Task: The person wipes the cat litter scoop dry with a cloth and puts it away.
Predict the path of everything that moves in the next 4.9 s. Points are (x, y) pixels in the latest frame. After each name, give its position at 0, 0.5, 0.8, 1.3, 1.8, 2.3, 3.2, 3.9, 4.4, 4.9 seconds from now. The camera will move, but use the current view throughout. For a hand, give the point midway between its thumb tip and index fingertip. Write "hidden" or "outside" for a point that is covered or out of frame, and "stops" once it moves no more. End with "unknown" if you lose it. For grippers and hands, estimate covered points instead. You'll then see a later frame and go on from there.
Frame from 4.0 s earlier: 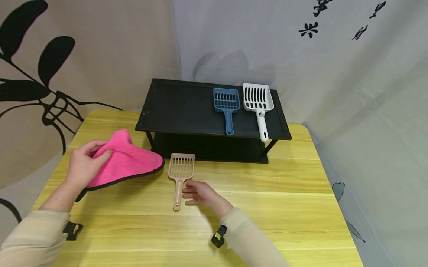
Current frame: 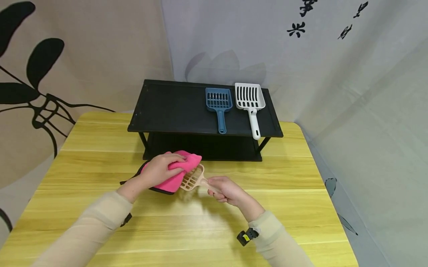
beige cat litter scoop: (195, 179) (194, 183) (191, 185) (192, 185) (199, 176) (196, 179) (198, 178) (201, 172) stops
pink cloth with black trim: (171, 172) (171, 171) (168, 175) (166, 172) (155, 168) (169, 175) (170, 172) (171, 171) (179, 174) (170, 169)
left hand: (181, 167) (186, 166) (179, 166) (173, 162) (160, 155) (177, 163) (177, 162) (178, 160) (187, 164) (176, 157)

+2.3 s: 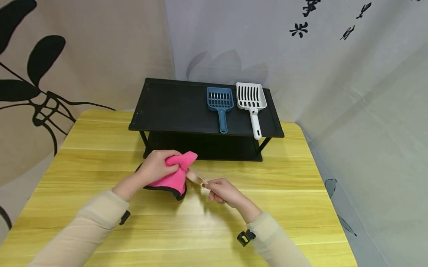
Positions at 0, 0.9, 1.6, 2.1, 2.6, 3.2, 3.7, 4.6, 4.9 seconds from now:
beige cat litter scoop: (197, 179) (198, 178) (202, 172) (202, 173) (199, 173) (199, 173) (206, 180) (208, 188) (212, 173)
pink cloth with black trim: (170, 174) (171, 172) (172, 170) (180, 173) (171, 169) (162, 165) (164, 165) (171, 177) (165, 178)
left hand: (177, 162) (178, 161) (179, 159) (188, 163) (177, 156) (165, 151) (173, 152) (181, 166) (170, 164)
right hand: (201, 188) (203, 186) (204, 183) (199, 185) (200, 185) (210, 184) (217, 185) (221, 187) (226, 177)

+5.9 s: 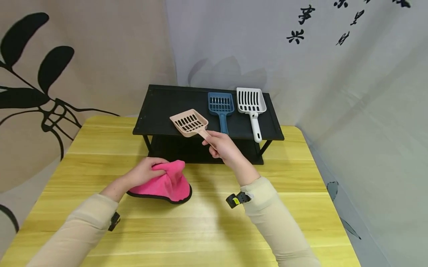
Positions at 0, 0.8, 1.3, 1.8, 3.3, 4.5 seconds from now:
beige cat litter scoop: (195, 127) (194, 124) (190, 118) (188, 113) (188, 105) (187, 106)
pink cloth with black trim: (165, 183) (164, 182) (162, 182) (160, 183) (155, 184) (128, 179)
left hand: (165, 169) (164, 168) (162, 168) (160, 169) (156, 170) (130, 166)
right hand: (200, 134) (200, 143) (194, 136) (190, 133) (189, 127) (206, 159)

